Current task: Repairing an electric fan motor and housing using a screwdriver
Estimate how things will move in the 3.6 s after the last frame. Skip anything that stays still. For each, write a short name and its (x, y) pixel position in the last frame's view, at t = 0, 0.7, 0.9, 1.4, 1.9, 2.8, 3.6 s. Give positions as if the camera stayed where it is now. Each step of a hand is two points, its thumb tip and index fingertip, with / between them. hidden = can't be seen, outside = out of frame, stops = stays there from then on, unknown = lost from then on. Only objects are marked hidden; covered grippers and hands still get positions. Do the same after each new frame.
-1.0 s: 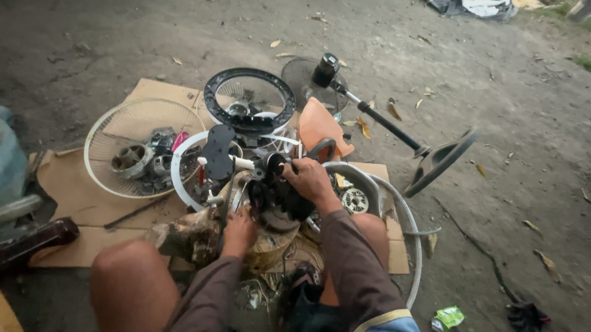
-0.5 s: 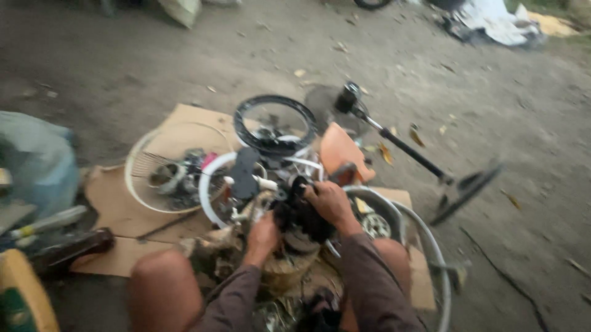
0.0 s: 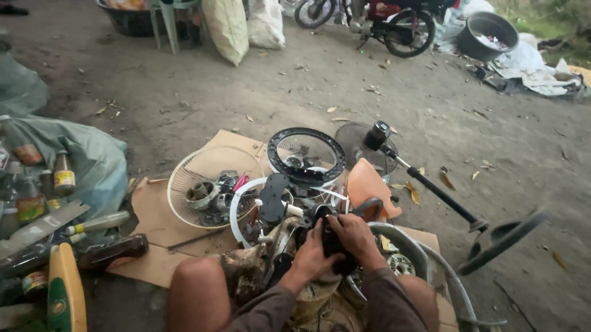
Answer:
small black desk fan: (330, 242) (325, 239) (330, 240) (331, 235) (336, 227) (326, 232) (317, 210)
left hand: (340, 257)/(318, 220) (334, 264)/(317, 225) (332, 240)/(306, 218) (300, 219)/(293, 211) (284, 226)/(281, 228) (285, 212)/(299, 223) (304, 205)/(293, 182)
right hand: (332, 220)/(341, 229) (333, 218)/(340, 230) (330, 220)/(337, 232) (353, 207)/(359, 225) (373, 199)/(372, 219) (367, 196)/(352, 211) (327, 219)/(337, 196)

